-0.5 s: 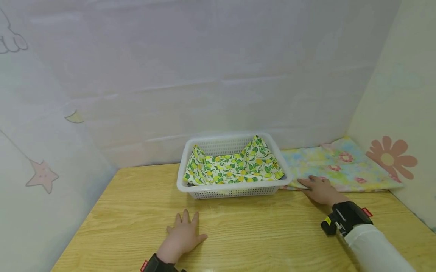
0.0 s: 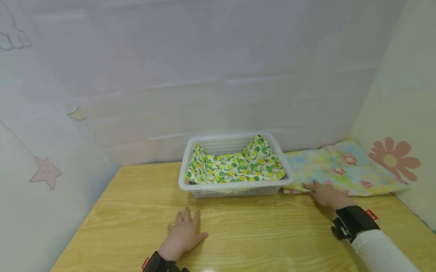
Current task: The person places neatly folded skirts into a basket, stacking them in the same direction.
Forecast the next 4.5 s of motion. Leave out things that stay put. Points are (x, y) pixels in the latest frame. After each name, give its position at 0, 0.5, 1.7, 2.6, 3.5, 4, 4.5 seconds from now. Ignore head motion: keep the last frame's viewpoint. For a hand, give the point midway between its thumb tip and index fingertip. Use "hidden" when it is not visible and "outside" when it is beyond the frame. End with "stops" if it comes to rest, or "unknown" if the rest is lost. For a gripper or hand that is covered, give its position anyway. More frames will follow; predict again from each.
folded pastel floral skirt: (339, 171) (346, 186) (354, 202) (357, 206) (328, 211) (312, 216) (285, 227)
right hand: (311, 190) (323, 209) (313, 221) (321, 233) (279, 242) (259, 252) (230, 255)

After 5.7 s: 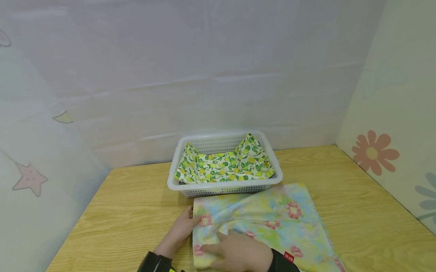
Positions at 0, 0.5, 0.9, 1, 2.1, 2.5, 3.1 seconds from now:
folded pastel floral skirt: (262, 229) (259, 230) (260, 230) (260, 229) (261, 227) (262, 214) hidden
left hand: (204, 211) (205, 210) (205, 211) (205, 211) (207, 209) (200, 194) unknown
right hand: (208, 259) (249, 220) (316, 202) (325, 206) (313, 204) (327, 186) unknown

